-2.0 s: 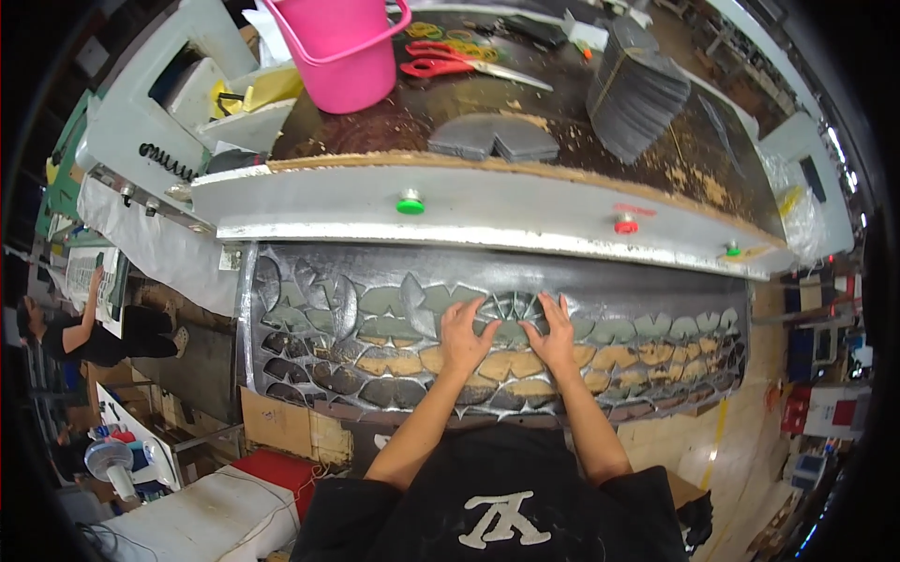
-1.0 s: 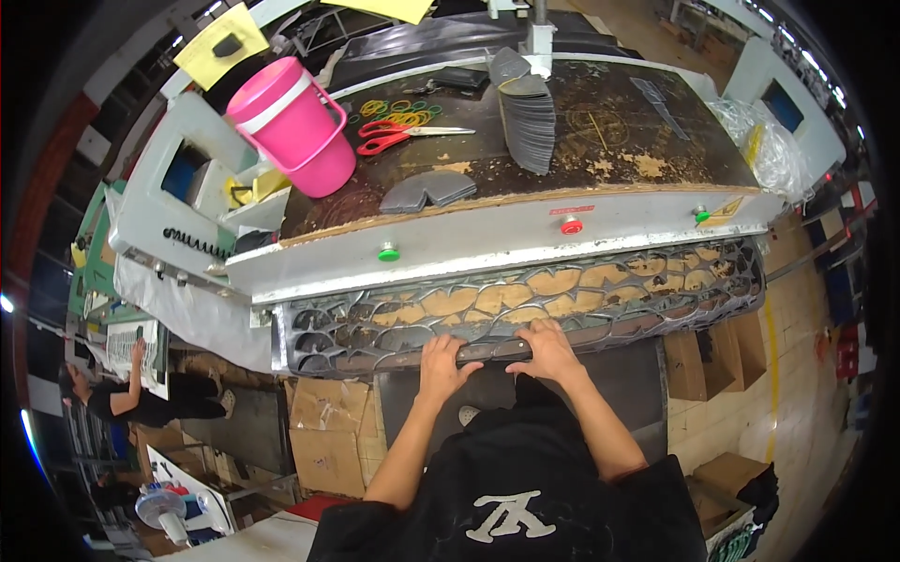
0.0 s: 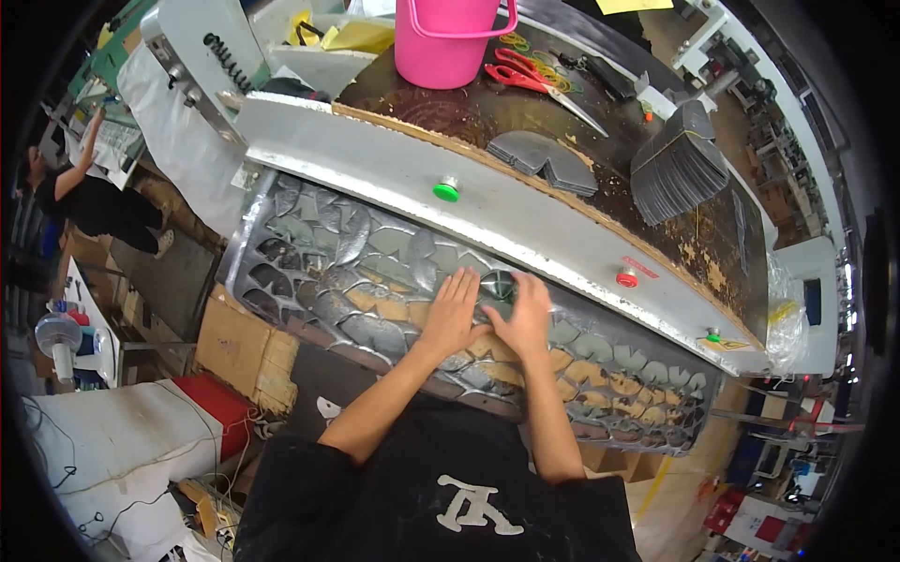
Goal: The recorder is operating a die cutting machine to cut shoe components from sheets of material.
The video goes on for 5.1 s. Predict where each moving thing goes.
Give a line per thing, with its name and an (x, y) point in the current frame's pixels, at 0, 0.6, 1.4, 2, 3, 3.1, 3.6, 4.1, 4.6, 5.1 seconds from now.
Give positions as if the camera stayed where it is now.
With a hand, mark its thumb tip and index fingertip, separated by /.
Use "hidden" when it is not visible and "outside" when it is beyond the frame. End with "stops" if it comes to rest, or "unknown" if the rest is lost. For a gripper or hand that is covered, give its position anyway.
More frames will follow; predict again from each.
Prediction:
green metal cutting die: (499, 291) (532, 365) (543, 315) (544, 312) (568, 289) (568, 289) (559, 304) (550, 318) (541, 331) (580, 379)
sliding cutting table with grey sheet: (457, 323) (457, 323) (457, 323) (457, 323) (497, 325) (505, 324) (493, 310) (473, 308) (531, 354) (531, 354)
left hand: (488, 329)/(471, 276) (519, 343)/(505, 343) (526, 326)/(517, 295) (531, 322)/(521, 293) (449, 157)/(390, 145) (458, 168)/(398, 152) (519, 376)/(506, 360) (517, 378)/(500, 363) (517, 327)/(518, 298) (560, 365)/(559, 345)
right hand: (494, 308)/(515, 279) (526, 369)/(526, 357) (545, 335)/(559, 328) (549, 330)/(564, 325) (527, 400)/(537, 387) (531, 399)/(542, 383) (537, 406)/(558, 378) (538, 398)/(554, 380) (537, 337)/(550, 308) (566, 376)/(588, 365)

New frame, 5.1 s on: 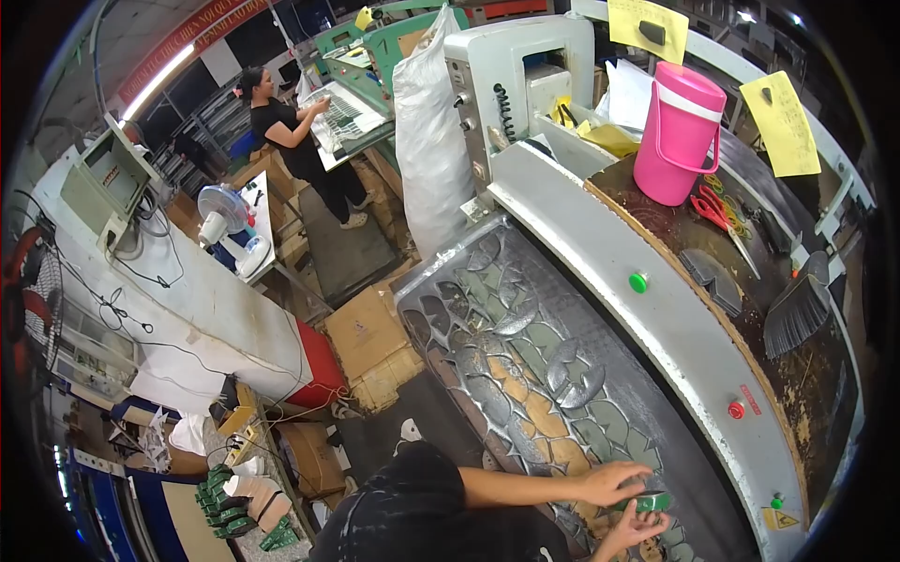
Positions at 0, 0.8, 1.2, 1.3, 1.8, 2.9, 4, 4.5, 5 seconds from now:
green metal cutting die: (650, 502) (658, 501) (666, 483) (677, 480) (675, 486) (681, 480) hidden hidden (690, 469)
sliding cutting table with grey sheet: (562, 407) (562, 407) (562, 407) (562, 407) (562, 407) (562, 407) (641, 450) (643, 450) (563, 401)
grey cut shoe piece: hidden (603, 378) (616, 393) stops
left hand: (639, 487)/(647, 471) (630, 377)/(627, 367) (638, 484)/(655, 457) (639, 483)/(654, 460) (640, 485)/(650, 465) (644, 487)/(651, 465) (619, 502)/(632, 481) (619, 501)/(629, 482) (641, 489)/(656, 447)
right hand: (636, 504)/(658, 504) (670, 498)/(678, 495) (655, 494)/(671, 492) (654, 493)/(668, 492) (651, 500)/(662, 502) (654, 502)/(666, 501) (630, 527)/(655, 516) (628, 520)/(653, 514) (664, 476)/(688, 459)

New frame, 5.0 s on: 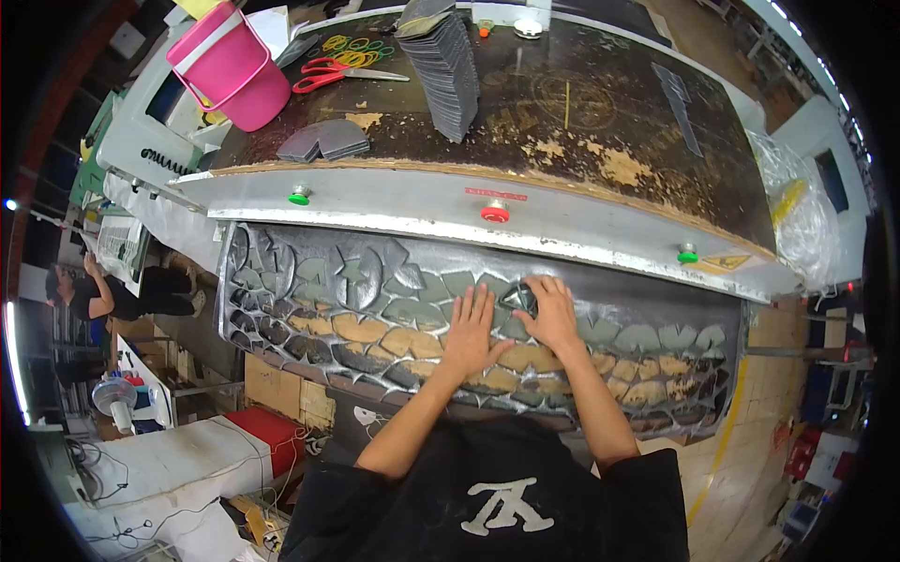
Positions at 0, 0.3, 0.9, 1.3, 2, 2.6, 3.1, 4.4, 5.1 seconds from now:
green metal cutting die: (520, 296) (508, 310) (529, 311) hidden hidden hidden hidden hidden hidden
grey cut shoe piece: hidden hidden hidden hidden hidden hidden hidden (472, 297) (517, 317)
left hand: (509, 337)/(487, 292) (504, 353)/(479, 307) (519, 351)/(498, 304) (522, 350)/(506, 306) (529, 340)/(538, 337) (541, 337)/(543, 338) (529, 325)/(531, 327) (483, 301)/(475, 292) (523, 314)/(512, 308)
right hand: (520, 310)/(532, 279) (508, 323)/(517, 295) (522, 319)/(529, 289) (532, 336)/(558, 320) (525, 343)/(547, 340) (541, 343)/(559, 336) (530, 348)/(543, 337) (529, 343)/(551, 337) (600, 349)/(611, 345)

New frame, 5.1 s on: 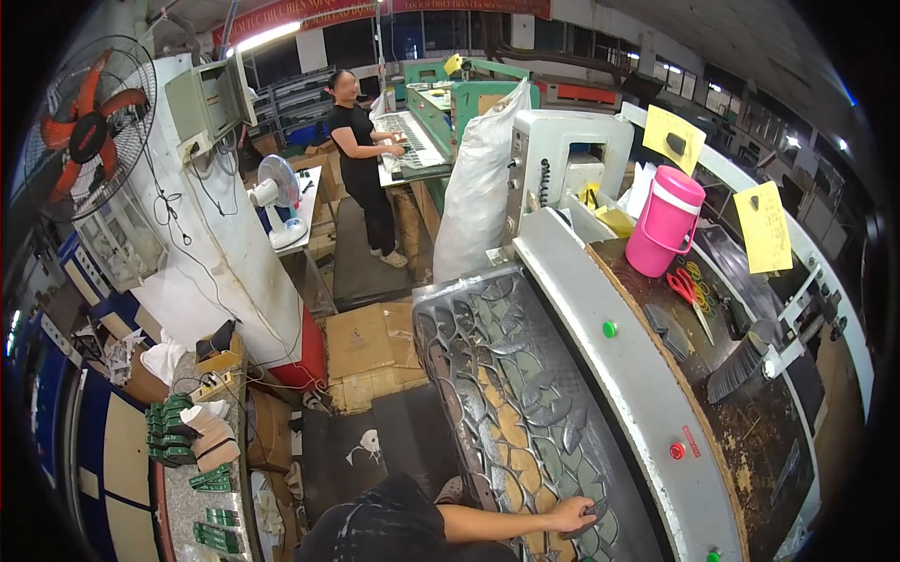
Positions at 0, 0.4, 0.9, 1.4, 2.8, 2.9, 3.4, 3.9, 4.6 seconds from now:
sliding cutting table with grey sheet: (541, 457) (541, 457) (541, 457) (541, 457) (541, 457) (541, 457) (541, 457) (541, 457) (560, 486)
grey cut shoe piece: (588, 517) (585, 471) (582, 480) stops
left hand: (594, 519)/(590, 510) (592, 472)/(594, 447) (603, 534)/(620, 516) outside/(629, 538) (602, 552)/(618, 528) (601, 553)/(617, 528) (600, 553)/(616, 529) (606, 553)/(620, 527) (559, 555)/(574, 534)
right hand: outside outside outside outside outside outside outside outside (656, 555)/(653, 560)

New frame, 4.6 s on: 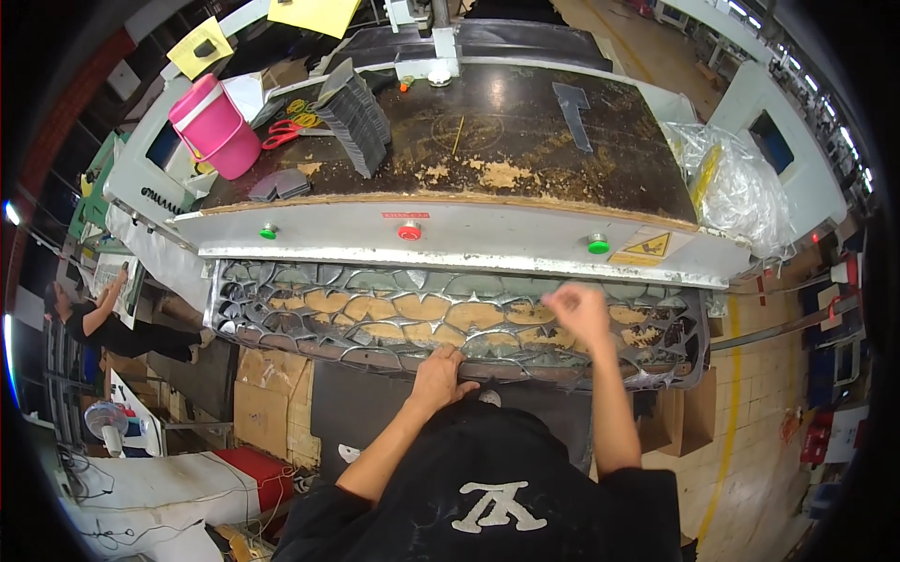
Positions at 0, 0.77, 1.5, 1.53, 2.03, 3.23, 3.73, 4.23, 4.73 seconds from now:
green metal cutting die: hidden hidden (517, 319) (518, 317) (515, 322) (534, 319) (530, 325) (514, 343) (430, 347)
sliding cutting table with grey sheet: (453, 320) (436, 317) (397, 335) stops
left hand: (477, 385)/(463, 360) (469, 380)/(455, 351) (504, 324)/(494, 294) (503, 324)/(494, 295) (503, 325)/(498, 296) (507, 334)/(501, 302) (517, 338)/(511, 309) (511, 358)/(502, 326) (427, 372)/(417, 343)
right hand: (545, 298)/(553, 301) (515, 382)/(526, 361) (519, 329)/(515, 298) (519, 331)/(515, 301) (520, 328)/(514, 307) (545, 332)/(544, 304) (541, 336)/(539, 312) (523, 355)/(538, 327) (430, 380)/(440, 359)

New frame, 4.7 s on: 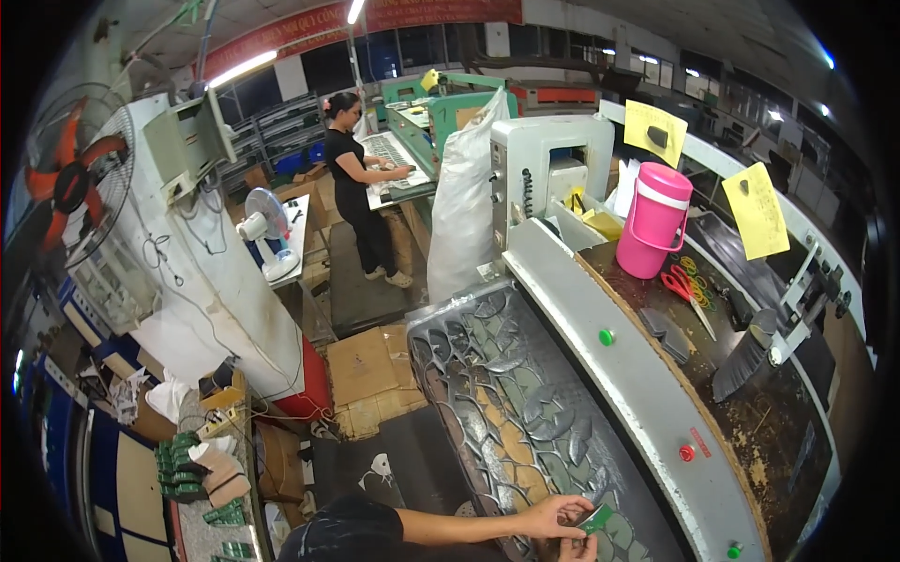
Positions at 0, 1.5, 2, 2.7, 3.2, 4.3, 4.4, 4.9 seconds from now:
green metal cutting die: (595, 520) outside outside outside outside hidden hidden outside
sliding cutting table with grey sheet: (534, 450) (534, 450) (534, 450) (534, 450) (534, 450) (581, 478) (584, 479) (584, 485)
left hand: (581, 536)/(594, 511) outside/(656, 557) outside/(651, 560) outside outside outside stops
right hand: (564, 536)/(581, 529) outside outside outside outside outside outside outside

